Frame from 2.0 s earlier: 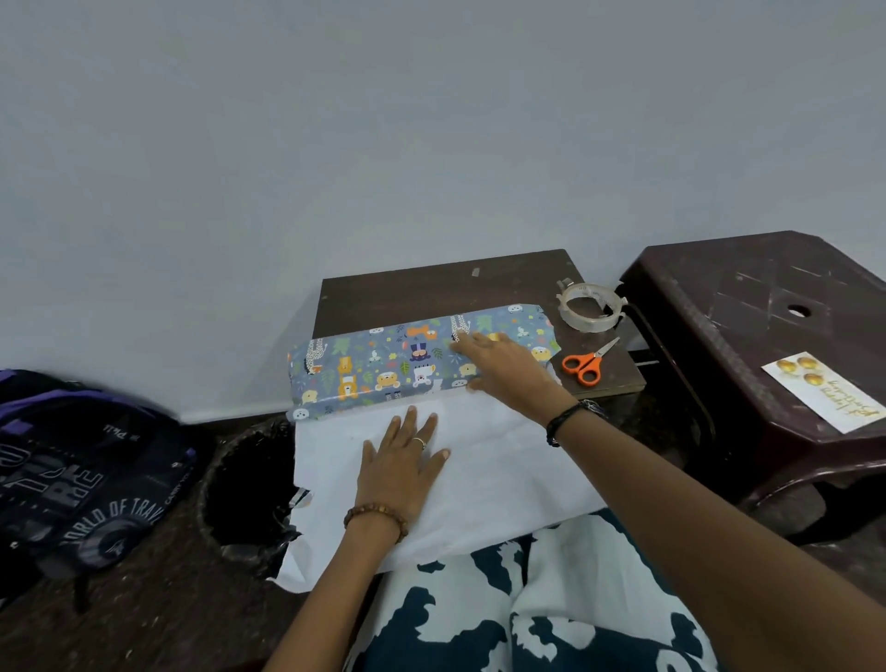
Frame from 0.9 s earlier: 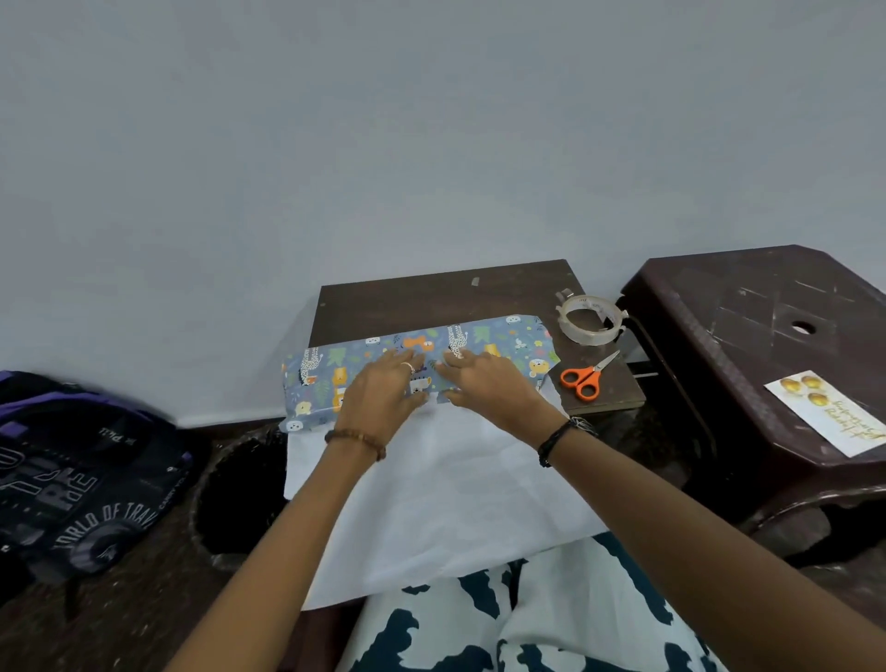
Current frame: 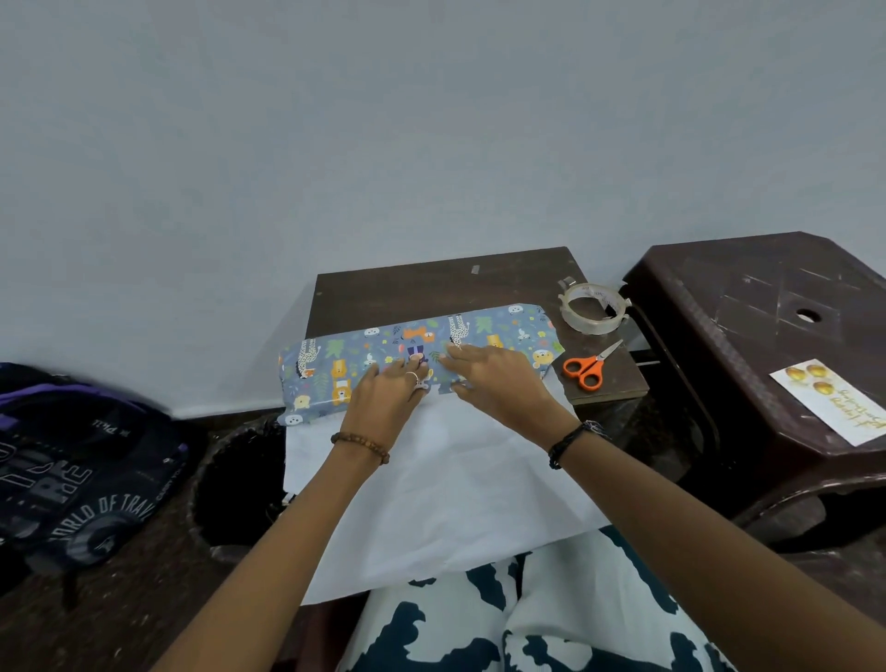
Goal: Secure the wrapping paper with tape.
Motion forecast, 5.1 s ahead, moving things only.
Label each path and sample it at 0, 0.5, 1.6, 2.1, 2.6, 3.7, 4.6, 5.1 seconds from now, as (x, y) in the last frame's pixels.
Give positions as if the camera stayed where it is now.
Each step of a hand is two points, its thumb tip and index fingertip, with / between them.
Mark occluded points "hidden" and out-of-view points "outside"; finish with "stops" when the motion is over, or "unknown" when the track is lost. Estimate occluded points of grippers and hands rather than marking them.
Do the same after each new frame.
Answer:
gift in blue animal-print wrapping paper: (419, 362) (417, 362) (415, 363) (418, 361) (421, 361) (421, 362) (414, 344) (418, 357)
left hand: (422, 378)/(422, 351) (425, 385)/(421, 362) (423, 386)/(417, 362) (424, 388)/(415, 357) (428, 393)/(416, 361) (426, 397)/(426, 357) (418, 302)/(425, 298) (425, 349)/(414, 326)
right hand: (458, 386)/(446, 360) (505, 355)/(484, 332) (586, 322)/(596, 324) (447, 396)/(451, 397) (447, 381)/(454, 384) (480, 602)/(458, 541) (421, 264)/(430, 261) (439, 294)/(448, 296)

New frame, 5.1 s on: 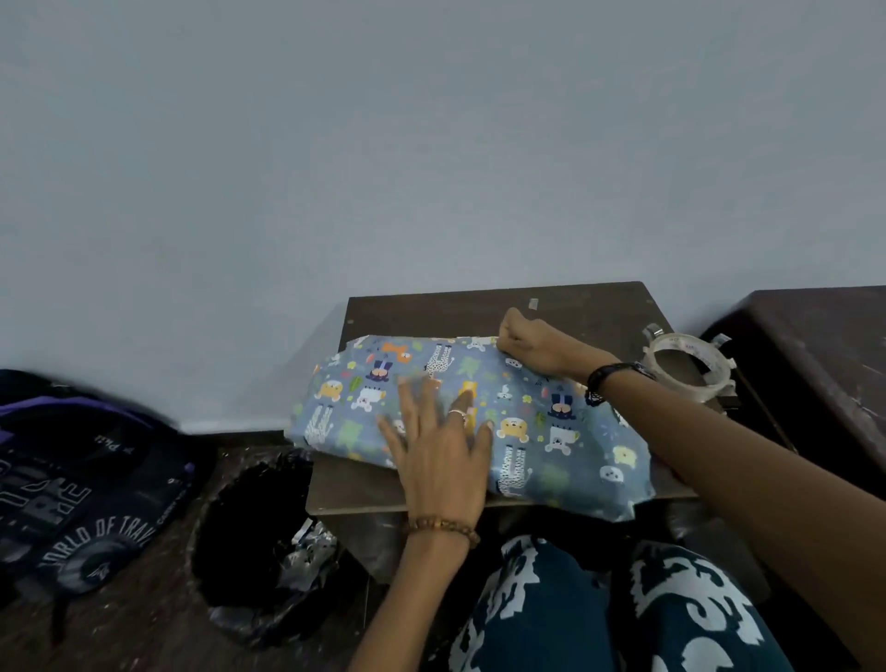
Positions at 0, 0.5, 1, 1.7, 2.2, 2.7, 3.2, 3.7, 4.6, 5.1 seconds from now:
gift in blue animal-print wrapping paper: (471, 418) (486, 430) (496, 432) (513, 417) (492, 415) (488, 424) stops
left hand: (485, 414)/(470, 380) (460, 401)/(407, 376) (489, 371)/(485, 378) (503, 372)/(505, 360) (494, 360)/(496, 343) (487, 374)/(497, 350) (484, 381)/(482, 347) (340, 392)/(309, 393) (333, 391)/(318, 401) (373, 394)/(366, 353)
right hand: (498, 338)/(510, 343) (520, 369)/(526, 393) (511, 375)/(506, 378) (488, 435)/(446, 462) (543, 408)/(534, 400) (500, 421)/(519, 396) (503, 402)/(502, 358) stops

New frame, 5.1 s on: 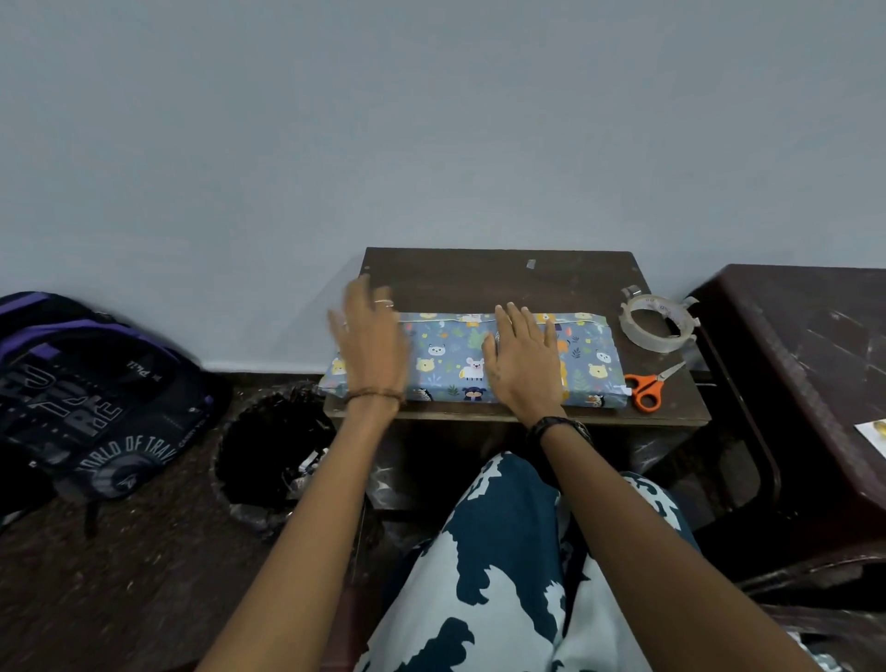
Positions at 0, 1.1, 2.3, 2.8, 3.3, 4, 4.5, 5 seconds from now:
small piece of clear tape: hidden hidden hidden hidden hidden (568, 292) (482, 319) (492, 316)
left hand: (385, 319)/(381, 286) (474, 334)/(466, 302) (494, 332)/(493, 303) (490, 336)/(490, 302) (491, 336)/(487, 303) (493, 336)/(471, 315) (493, 336)/(477, 313) (494, 338)/(479, 317)
right hand: (491, 334)/(501, 303) (502, 342)/(544, 310) (508, 349)/(498, 313) (576, 335)/(573, 317) (643, 311)/(640, 324) (580, 279)/(568, 291) (479, 315)/(483, 308) (496, 309)/(500, 306)

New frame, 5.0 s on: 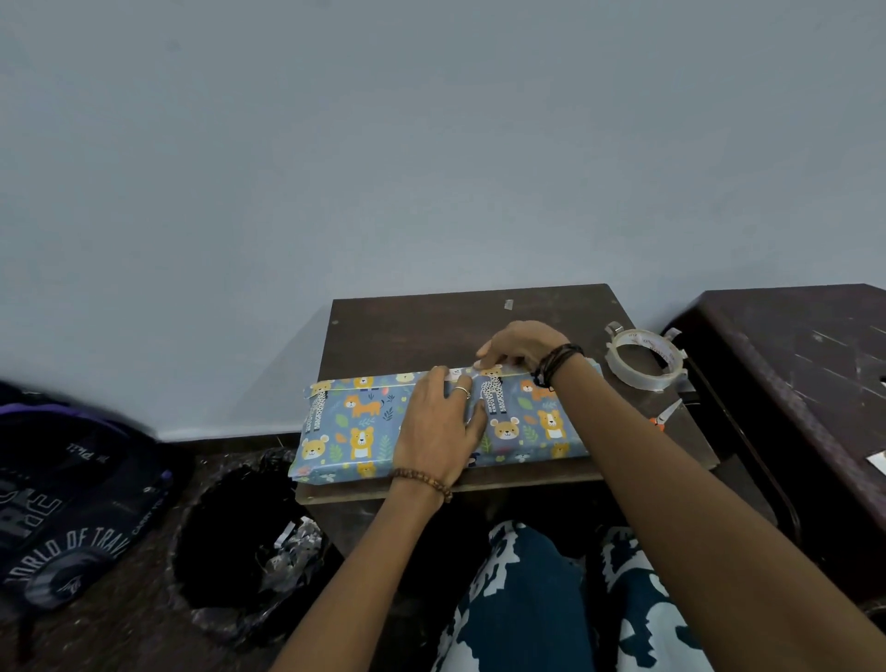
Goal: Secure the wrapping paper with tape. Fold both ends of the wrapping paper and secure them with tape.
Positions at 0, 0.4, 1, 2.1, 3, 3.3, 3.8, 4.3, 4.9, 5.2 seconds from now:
gift in blue animal-print wrapping paper: (460, 418) (458, 421) (502, 405) (503, 398) (503, 388) (501, 384) (498, 383) (501, 382) (491, 381) (490, 376)
left hand: (481, 396)/(463, 371) (478, 395)/(460, 368) (476, 412)/(436, 381) (488, 500)/(479, 480) (486, 482)/(499, 456) (486, 482)/(502, 465) (489, 472)/(500, 476) (499, 484)/(504, 476) (509, 494)/(503, 475) (506, 485)/(497, 477)
right hand: (479, 360)/(482, 355) (490, 368)/(507, 372) (534, 396)/(578, 403) (574, 488)/(571, 452) (596, 459)/(586, 445) (586, 453)/(583, 432) (585, 446)/(582, 454) (587, 456)/(576, 458) (573, 445)/(560, 432) (578, 446)/(574, 455)

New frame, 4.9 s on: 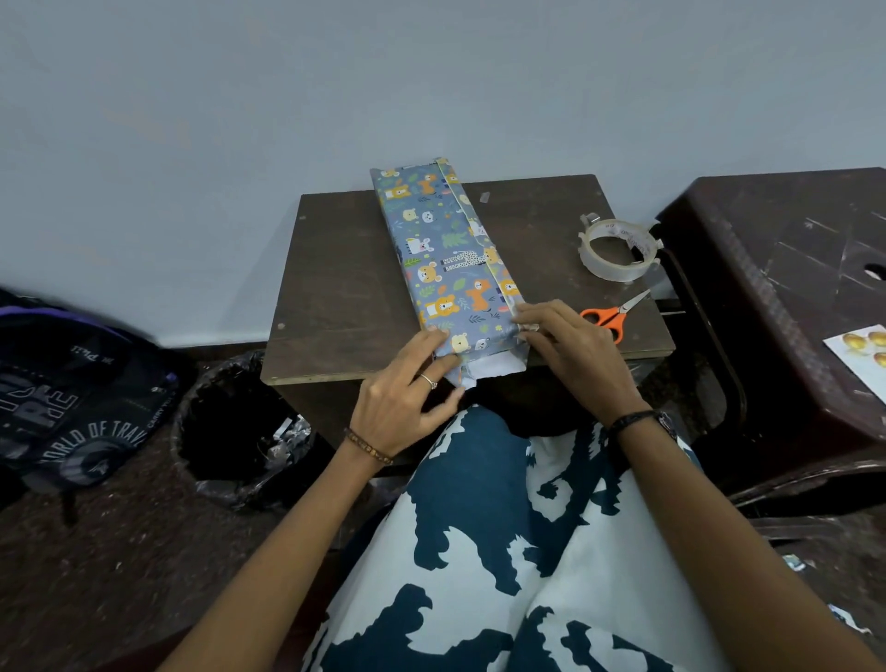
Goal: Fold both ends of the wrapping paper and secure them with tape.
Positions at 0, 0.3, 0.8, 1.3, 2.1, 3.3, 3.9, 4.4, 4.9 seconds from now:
gift in blue animal-print wrapping paper: (446, 266) (446, 261) (444, 260) (446, 261) (449, 256) (425, 257) stops
left hand: (459, 373)/(456, 358) (459, 368)/(452, 361) (456, 358)/(451, 359) (452, 354)/(461, 339) (509, 340)/(521, 268) (509, 312)/(522, 258) stops
right hand: (526, 330)/(515, 318) (532, 332)/(527, 339) (523, 345)/(526, 348) (528, 336)/(519, 328) (531, 324)/(547, 301) (657, 280)/(652, 252) (635, 285)/(628, 295) (617, 294)/(612, 302) (539, 319)/(544, 316)

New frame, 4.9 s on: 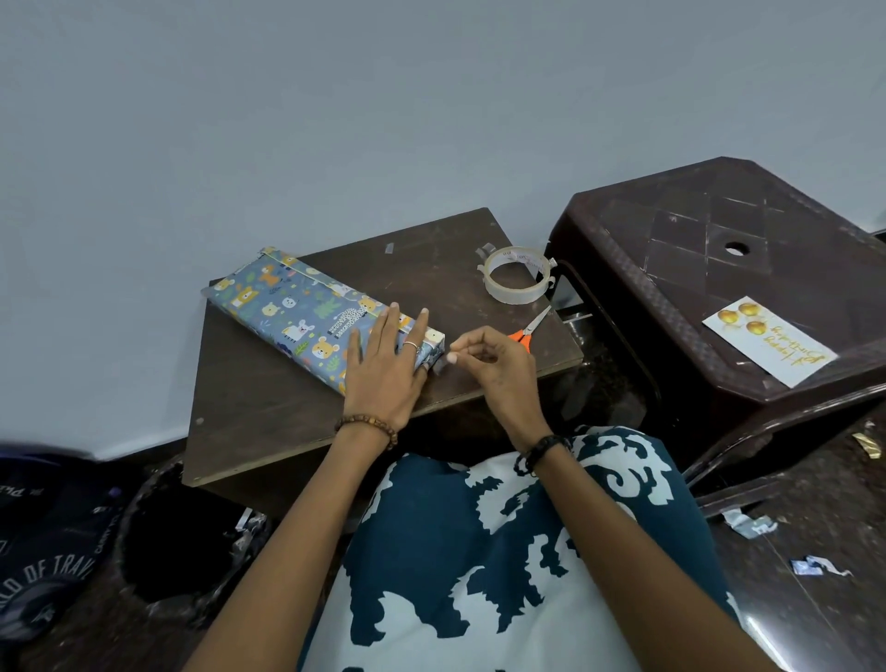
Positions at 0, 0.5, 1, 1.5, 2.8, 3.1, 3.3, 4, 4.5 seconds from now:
gift in blue animal-print wrapping paper: (327, 321) (326, 322) (327, 321) (326, 321) (332, 333) (321, 342) (305, 358) (300, 359) (294, 361)
left hand: (424, 355)/(420, 302) (426, 353)/(419, 303) (427, 352)/(423, 304) (428, 355)/(423, 309) (395, 369)/(422, 309) (401, 364)/(407, 314) (419, 364)/(424, 317) (431, 355)/(429, 366) (429, 344)/(431, 358)
right hand: (449, 357)/(453, 354) (442, 351)/(442, 349) (438, 347)/(472, 322) (440, 344)/(451, 294) (469, 379)/(475, 355) (404, 409)/(443, 388) (420, 404)/(459, 378) (407, 395)/(451, 358) (560, 299)/(557, 290)

